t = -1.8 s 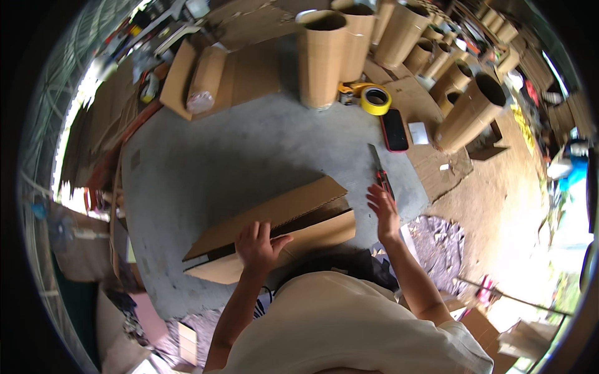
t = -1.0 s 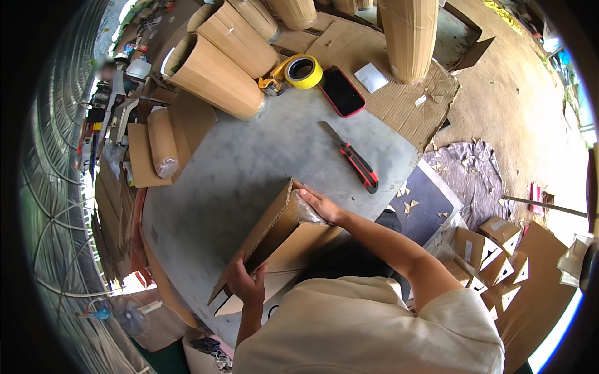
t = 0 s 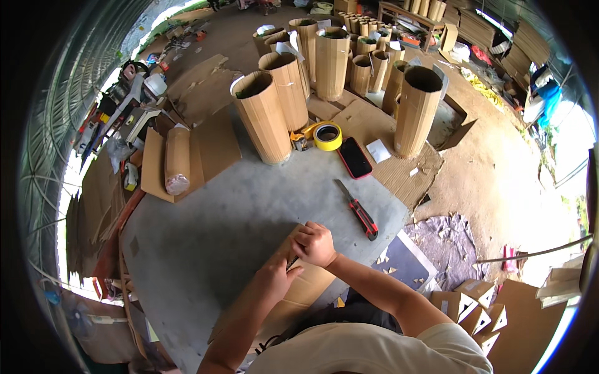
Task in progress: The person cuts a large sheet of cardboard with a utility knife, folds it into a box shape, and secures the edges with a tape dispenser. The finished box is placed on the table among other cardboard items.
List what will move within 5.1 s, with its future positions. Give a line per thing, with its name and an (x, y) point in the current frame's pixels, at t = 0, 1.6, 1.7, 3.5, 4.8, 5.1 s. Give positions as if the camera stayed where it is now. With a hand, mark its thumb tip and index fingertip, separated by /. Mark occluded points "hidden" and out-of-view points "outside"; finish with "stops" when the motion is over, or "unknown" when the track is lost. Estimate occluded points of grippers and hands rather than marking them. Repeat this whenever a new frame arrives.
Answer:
folded triangular cardboard box: (281, 285) (256, 281) (248, 277) (278, 279) (269, 271) (268, 276)
yellow tape dispenser: (320, 137) (317, 251) (322, 254) (315, 272) (317, 269) (320, 272)
left hand: (301, 270)/(288, 246) (304, 267)/(306, 252) (283, 249)/(302, 242) (307, 240)/(299, 227) (307, 299)/(307, 255) (307, 277)/(304, 247)
right hand: (293, 239)/(301, 243) (345, 282)/(336, 248) (346, 286)/(338, 253) (341, 297)/(315, 271) (339, 296)/(318, 266) (342, 305)/(322, 272)

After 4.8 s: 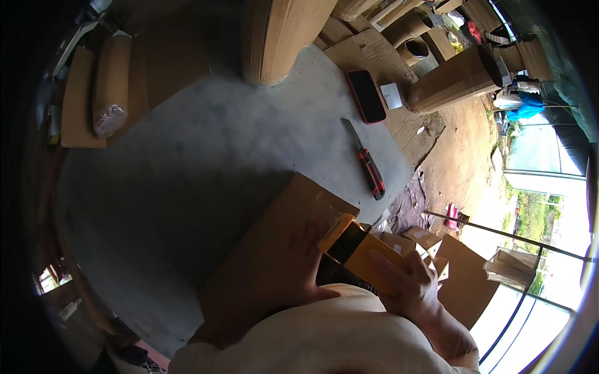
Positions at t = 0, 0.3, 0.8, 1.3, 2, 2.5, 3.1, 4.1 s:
folded triangular cardboard box: (276, 248) (275, 254) (293, 277) (293, 258) (284, 293) (282, 319) (279, 261) (283, 264)
yellow tape dispenser: (363, 254) (374, 261) (355, 245) (350, 246) (387, 257) (349, 325) (323, 301) (332, 297)
left hand: (330, 278)/(328, 224) (323, 248)/(321, 211) (326, 211)/(311, 199) (322, 216)/(293, 182) (342, 244)/(326, 234) (311, 312)/(316, 302) (266, 240)/(262, 231) (269, 264)/(259, 241)
right hand: (386, 281)/(373, 254) (391, 291)/(383, 264) (366, 263)/(365, 246) (357, 263)/(354, 246) (390, 269)/(389, 254) (364, 327)/(369, 335) (345, 316)/(330, 307) (341, 305)/(336, 300)

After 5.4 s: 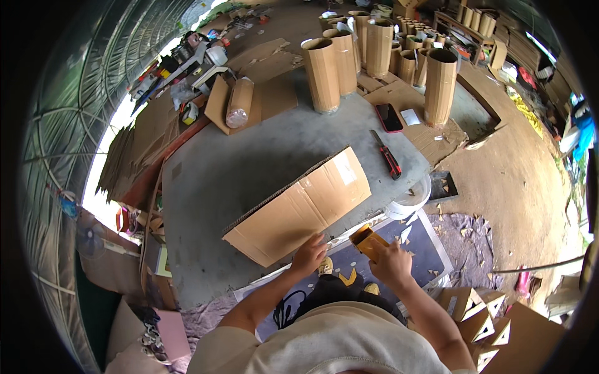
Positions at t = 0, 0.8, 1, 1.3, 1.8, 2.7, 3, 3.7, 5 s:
folded triangular cardboard box: (299, 206) (299, 206) (299, 206) (299, 206) (299, 206) (299, 206) (301, 207) (295, 209) (278, 167)
yellow tape dispenser: (371, 244) (289, 239) (288, 231) (291, 227) (296, 222) (299, 217) (304, 220) (311, 238) (280, 182)
left hand: (322, 244)/(325, 236) (259, 183)/(264, 189) (271, 181)/(274, 187) (281, 182)/(282, 189) (282, 176)/(284, 182) (288, 177)/(288, 183) (299, 194)/(298, 194) (301, 184)/(305, 186) (281, 155)/(276, 160)
right hand: (371, 261)/(371, 243) (302, 268)/(288, 237) (299, 260)/(287, 229) (302, 254)/(290, 224) (307, 252)/(295, 219) (311, 245)/(297, 212) (315, 245)/(305, 215) (318, 257)/(314, 233) (292, 204)/(282, 179)

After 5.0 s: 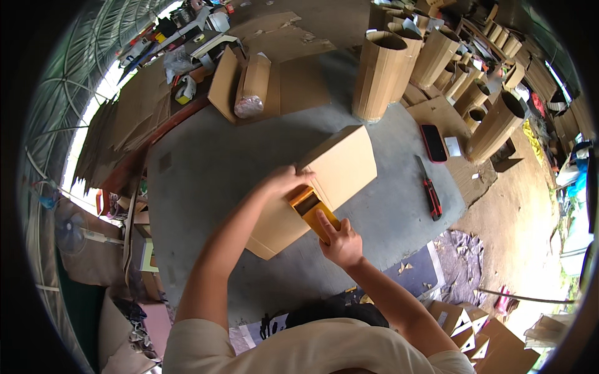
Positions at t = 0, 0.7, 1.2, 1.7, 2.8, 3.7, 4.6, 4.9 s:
folded triangular cardboard box: (311, 190) (324, 210) (267, 183) (271, 185) (255, 222) (263, 232) (311, 277) (311, 277)
yellow tape dispenser: (314, 211) (350, 235) (330, 225) (288, 200) (304, 232) (348, 218) (369, 200) (368, 202)
left hand: (316, 174)/(301, 172) (318, 203)/(297, 200) (245, 166)/(238, 173) (269, 186)/(255, 165) (222, 209)/(219, 210) (255, 238)/(236, 214) (329, 196)/(338, 209) (330, 198)/(345, 209)
right hand: (325, 239)/(319, 211) (365, 255)/(356, 233) (348, 245)/(333, 221) (309, 218)/(291, 196) (327, 243)/(304, 226) (366, 221)/(344, 202) (390, 202)/(365, 186) (388, 201)/(360, 190)

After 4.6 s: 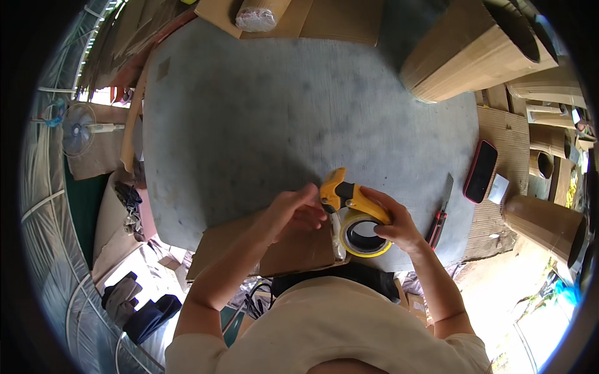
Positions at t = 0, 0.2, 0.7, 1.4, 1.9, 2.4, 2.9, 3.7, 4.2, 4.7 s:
folded triangular cardboard box: (271, 245) (271, 245) (271, 245) (273, 229) (277, 226) (289, 252) (283, 255) (274, 236) (272, 194) (283, 207)
yellow tape dispenser: (357, 213) (354, 215) (365, 210) (360, 228) (364, 249) (353, 290) (318, 294) (388, 279) (368, 201) (365, 194)
left hand: (310, 188)/(319, 202) (314, 187)/(328, 204) (297, 185)/(295, 203) (319, 239)/(316, 185) (326, 254)/(342, 193) (331, 235)/(348, 197) (342, 225)/(355, 191) (312, 218)/(313, 178) (303, 223)/(316, 179) (333, 156)/(337, 172)
right hand: (377, 233)/(364, 191) (377, 229)/(355, 192) (391, 212)/(368, 186) (377, 235)/(364, 204) (382, 259)/(371, 229) (366, 305)/(369, 276) (327, 307)/(330, 281) (402, 296)/(408, 263) (389, 217)/(388, 176) (384, 210)/(383, 172)

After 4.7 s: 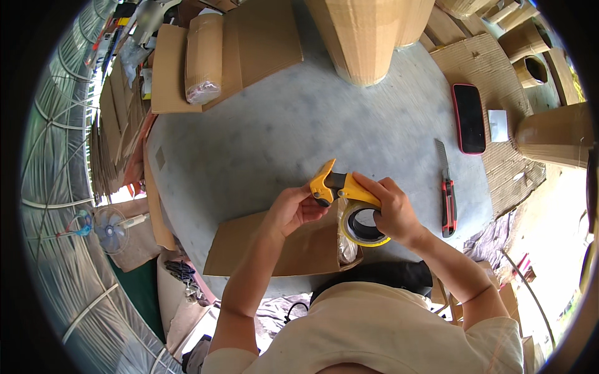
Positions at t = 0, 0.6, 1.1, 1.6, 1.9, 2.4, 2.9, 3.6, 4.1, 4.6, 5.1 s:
folded triangular cardboard box: (285, 243) (285, 239) (286, 253) (290, 283) (291, 298) (288, 297) (288, 300) (258, 239) (288, 238) (287, 245) (286, 248)
yellow tape dispenser: (353, 203) (373, 229) (373, 236) (384, 254) (381, 283) (345, 300) (331, 290) (391, 273) (381, 194) (353, 203) (371, 220)
left hand: (310, 182)/(322, 193) (292, 211)/(285, 214) (331, 271)/(329, 214) (338, 267)/(355, 210) (341, 258)/(351, 233) (347, 254)/(351, 233) (345, 253)/(350, 238) (295, 180)/(287, 134) (319, 186)/(312, 172) (307, 177)/(308, 193) (325, 256)/(317, 196)
right hand: (380, 209)/(359, 175) (393, 235)/(374, 207) (393, 237)/(371, 211) (399, 263)/(389, 238) (393, 294)/(390, 269) (354, 312)/(358, 288) (334, 290)/(336, 281) (409, 282)/(404, 253) (401, 207)/(387, 169) (380, 206)/(355, 175) (394, 221)/(370, 193)

